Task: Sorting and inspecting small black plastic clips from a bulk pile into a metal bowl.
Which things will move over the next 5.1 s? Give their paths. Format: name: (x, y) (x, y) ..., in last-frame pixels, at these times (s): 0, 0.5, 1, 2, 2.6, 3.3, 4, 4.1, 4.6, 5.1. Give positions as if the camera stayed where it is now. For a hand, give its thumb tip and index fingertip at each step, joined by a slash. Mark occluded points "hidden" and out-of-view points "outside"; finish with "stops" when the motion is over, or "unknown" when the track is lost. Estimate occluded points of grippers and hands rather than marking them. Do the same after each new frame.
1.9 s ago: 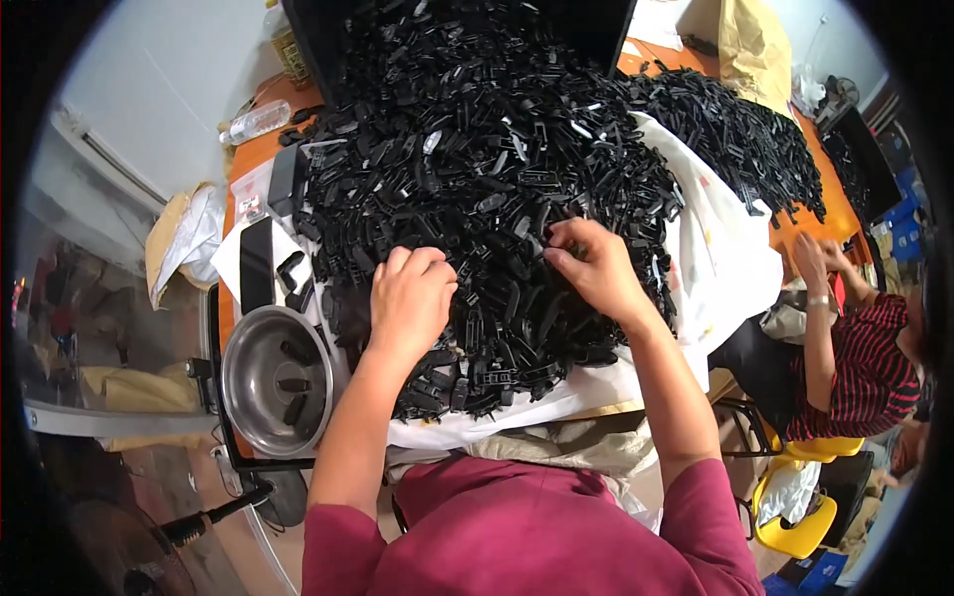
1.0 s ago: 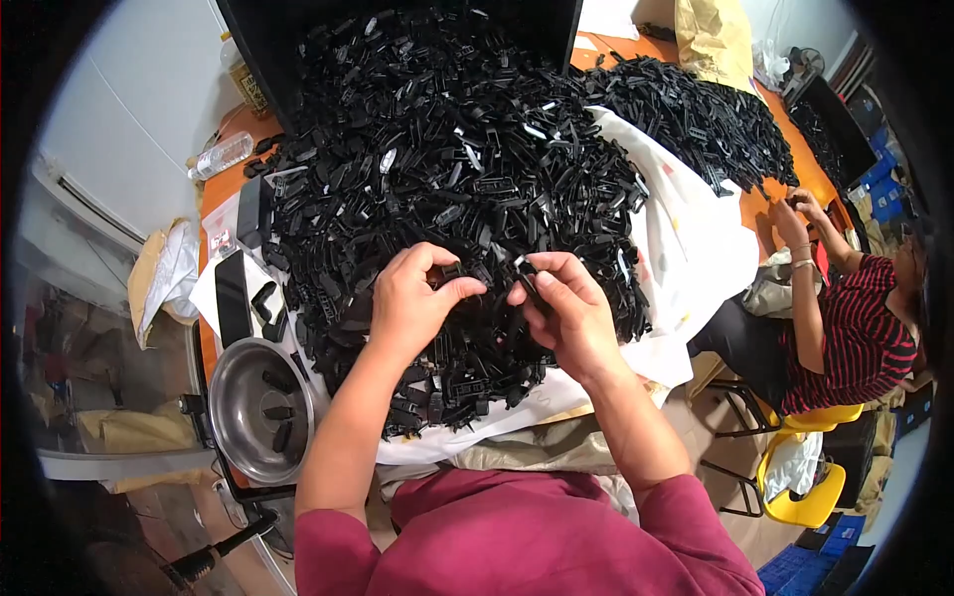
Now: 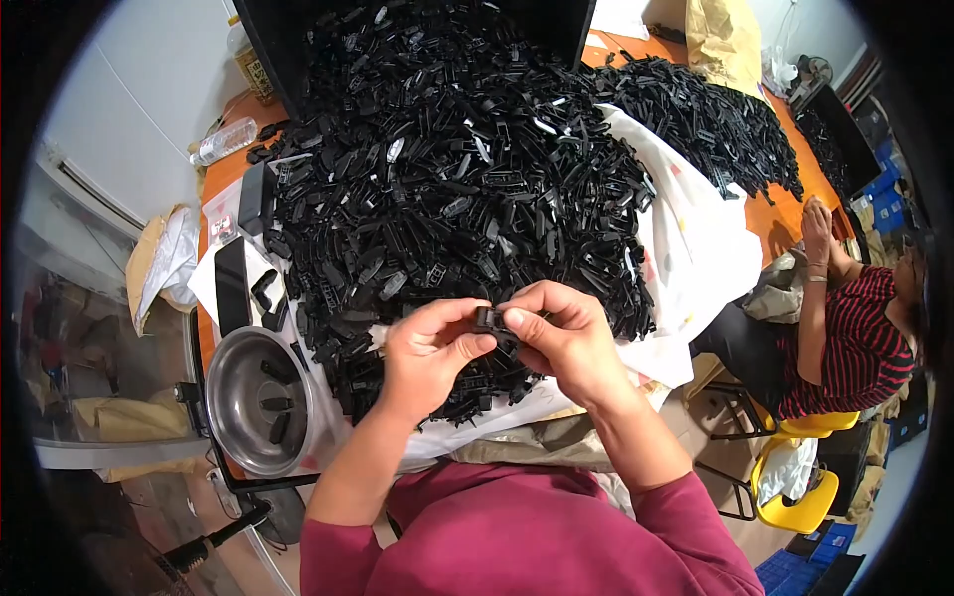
black plastic clip body: hidden hidden (443, 238) (486, 309) (474, 335) hidden hidden hidden hidden hidden
black plastic clip insert: hidden hidden hidden hidden hidden hidden (522, 278) (545, 277) (523, 298) hidden
left hand: (488, 332)/(486, 301) (473, 290)/(477, 278) (462, 240)/(445, 229) (487, 324)/(479, 291) (443, 328)/(464, 314) (462, 258)/(460, 248) (503, 299)/(492, 272) (501, 302)/(490, 274) (504, 311)/(495, 282) (494, 311)/(499, 286)
right hand: (510, 310)/(507, 314) (512, 320)/(511, 307) (528, 299)/(521, 283) (523, 323)/(506, 291) (478, 358)/(489, 343) (518, 261)/(523, 246) (536, 296)/(536, 255) (540, 296)/(541, 260) (535, 314)/(533, 276) (523, 326)/(514, 292)

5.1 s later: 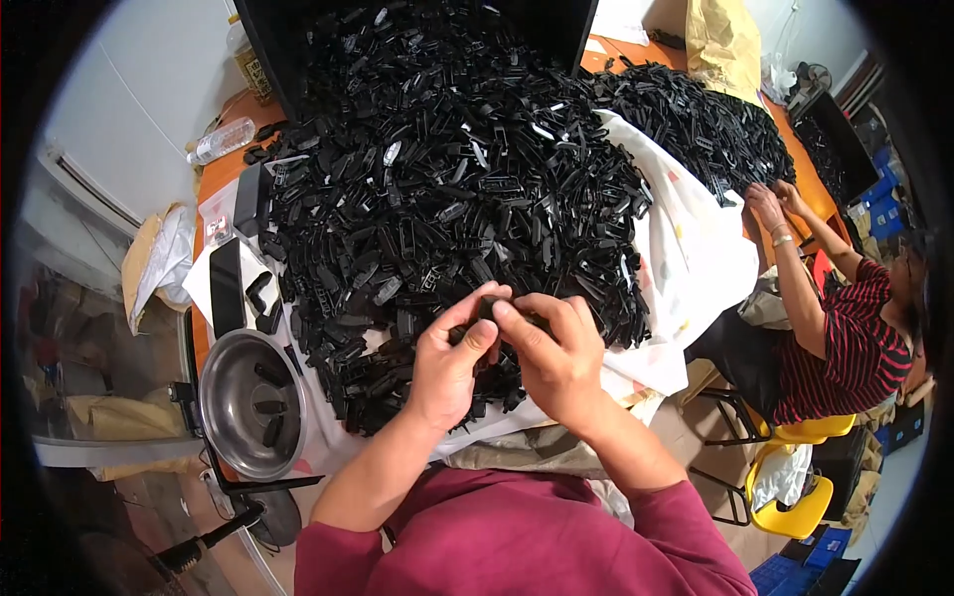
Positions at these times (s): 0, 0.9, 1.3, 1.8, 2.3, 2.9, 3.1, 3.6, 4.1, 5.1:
black plastic clip body: (486, 308) (416, 328) hidden hidden hidden hidden hidden hidden hidden hidden
black plastic clip body: hidden hidden hidden (370, 271) (390, 283) (426, 305) (438, 312) (458, 336) (455, 376) hidden
black plastic clip insert: hidden hidden hidden hidden hidden (461, 289) (469, 309) (477, 343) hidden hidden
left hand: (486, 320)/(492, 294) (363, 313)/(391, 310) (382, 309)/(379, 290) (373, 298)/(372, 295) (376, 299)/(373, 291) (414, 317)/(403, 281) (431, 327)/(426, 289) (457, 354)/(448, 325) (435, 384)/(443, 353) (410, 254)/(421, 249)
right hand: (516, 334)/(506, 301) (439, 330)/(439, 314) (431, 249)/(410, 235) (449, 258)/(461, 241) (481, 292)/(477, 267) (453, 307)/(448, 283) (474, 320)/(467, 289) (493, 355)/(474, 327) (460, 394)/(465, 359) (510, 288)/(510, 264)

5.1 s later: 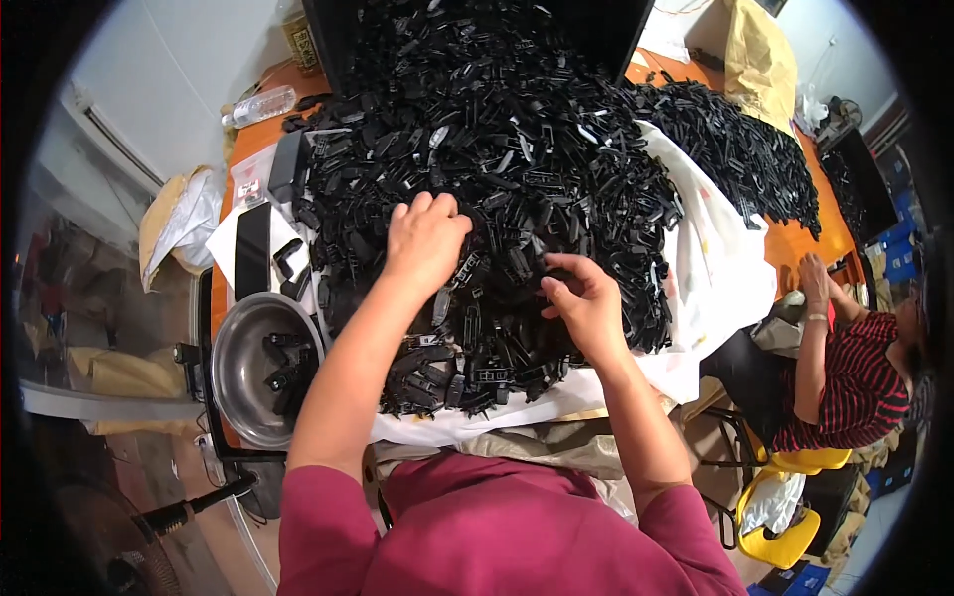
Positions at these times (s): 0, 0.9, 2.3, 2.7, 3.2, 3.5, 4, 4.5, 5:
black plastic clip body: hidden (548, 280) (512, 334) hidden hidden hidden hidden hidden hidden
black plastic clip insert: (549, 274) (569, 275) hidden hidden hidden hidden hidden hidden hidden
black plastic clip body: hidden hidden hidden hidden (434, 280) (424, 287) (465, 294) (495, 299) hidden
black plastic clip insert: hidden hidden hidden hidden hidden (494, 234) (504, 293) hidden hidden
left hand: (452, 236)/(462, 232) (535, 274)/(550, 250) (493, 317)/(502, 310) (488, 273)/(472, 268) (420, 284)/(425, 266) (439, 301)/(434, 268) (481, 305)/(472, 273) (496, 306)/(499, 281) (483, 249)/(490, 250)
right hand: (547, 280)/(549, 257) (563, 292)/(571, 254) (517, 356)/(525, 331) (589, 278)/(593, 263) (514, 262)/(530, 249) (476, 251)/(497, 237) (515, 314)/(500, 272) (518, 330)/(514, 295) (568, 308)/(586, 280)

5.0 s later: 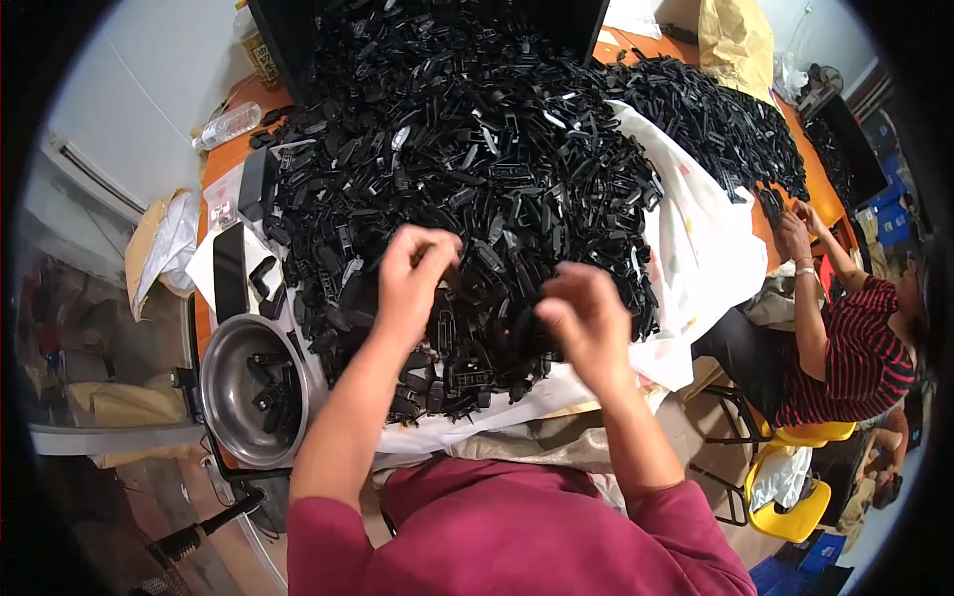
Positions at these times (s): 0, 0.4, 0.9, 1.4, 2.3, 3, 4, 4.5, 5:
black plastic clip body: hidden hidden (460, 279) (477, 306) (264, 374) hidden hidden hidden hidden
black plastic clip insert: hidden hidden (509, 242) (499, 313) hidden hidden hidden hidden hidden
black plastic clip body: hidden hidden hidden hidden hidden hidden (476, 341) (405, 334) hidden
left hand: (449, 250)/(456, 250) (470, 256)/(478, 250) (452, 300)/(462, 257) (483, 324)/(473, 284) (277, 375)/(265, 356) (410, 305)/(397, 279) (463, 354)/(460, 320) (366, 321)/(378, 304) (415, 356)/(412, 346)
right hand: (542, 304)/(559, 272) (522, 280)/(534, 269) (527, 225)/(515, 218) (509, 287)/(513, 295) (512, 307)/(513, 281) (493, 342)/(511, 323) (490, 334)/(491, 331) (451, 322)/(454, 309) (467, 312)/(465, 303)

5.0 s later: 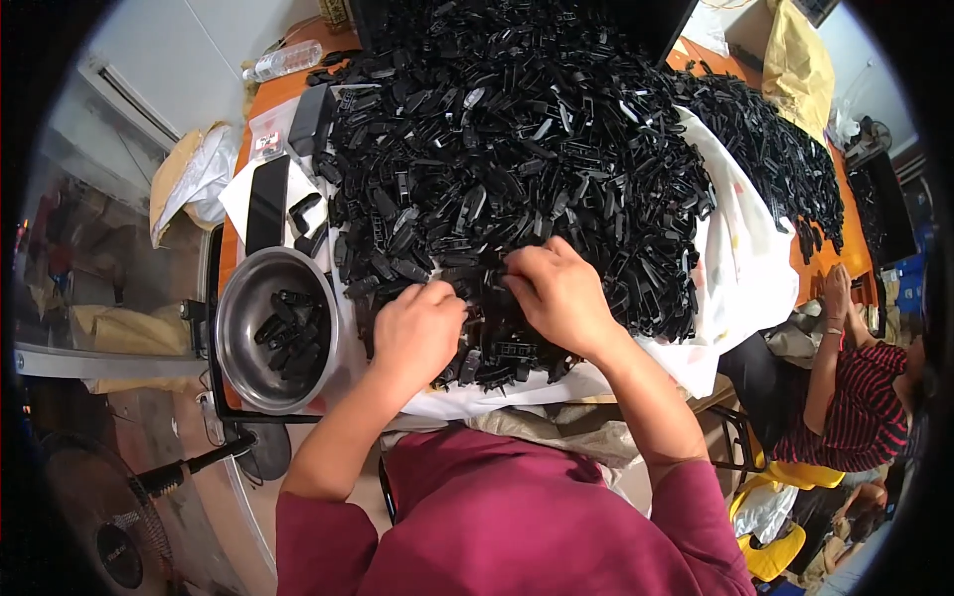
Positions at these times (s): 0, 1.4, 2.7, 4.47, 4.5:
black plastic clip body: hidden hidden (397, 339) (490, 336) (488, 331)
left hand: (456, 319)/(455, 308) (458, 315)/(474, 294) (425, 334)/(411, 334) (470, 340)/(481, 316) (463, 336)/(475, 313)
right hand: (521, 283)/(521, 273) (491, 345)/(499, 320) (492, 348)/(490, 336) (496, 351)/(501, 323) (493, 348)/(499, 319)

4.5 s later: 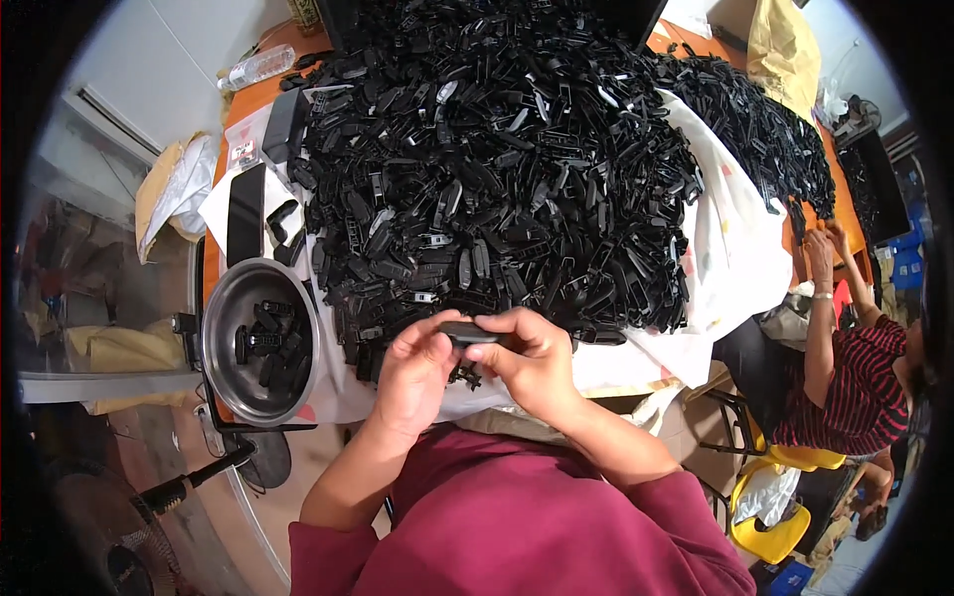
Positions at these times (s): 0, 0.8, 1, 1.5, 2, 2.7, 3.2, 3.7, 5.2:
black plastic clip body: hidden hidden (439, 334) (470, 316) (470, 326) (399, 340) hidden hidden hidden
black plastic clip insert: hidden (530, 281) (493, 305) (490, 323) hidden hidden hidden hidden hidden
black plastic clip body: hidden hidden hidden hidden hidden hidden (432, 328) (470, 321) (498, 321)
black plastic clip insert: hidden hidden hidden hidden hidden hidden (544, 288) (498, 308) (517, 321)
left hand: (442, 339)/(454, 314) (453, 352)/(434, 344) (448, 342)/(443, 335) (473, 336)/(456, 305) (470, 335)/(466, 304) (428, 332)/(426, 330) (446, 346)/(438, 314) (495, 335)/(482, 296) (504, 337)/(499, 298)
right hand: (475, 349)/(479, 319) (548, 282)/(559, 275) (521, 314)/(514, 285) (509, 336)/(494, 302) (518, 348)/(489, 318) (578, 314)/(593, 294) (546, 299)/(553, 275) (511, 303)/(500, 286) (521, 322)/(521, 310)

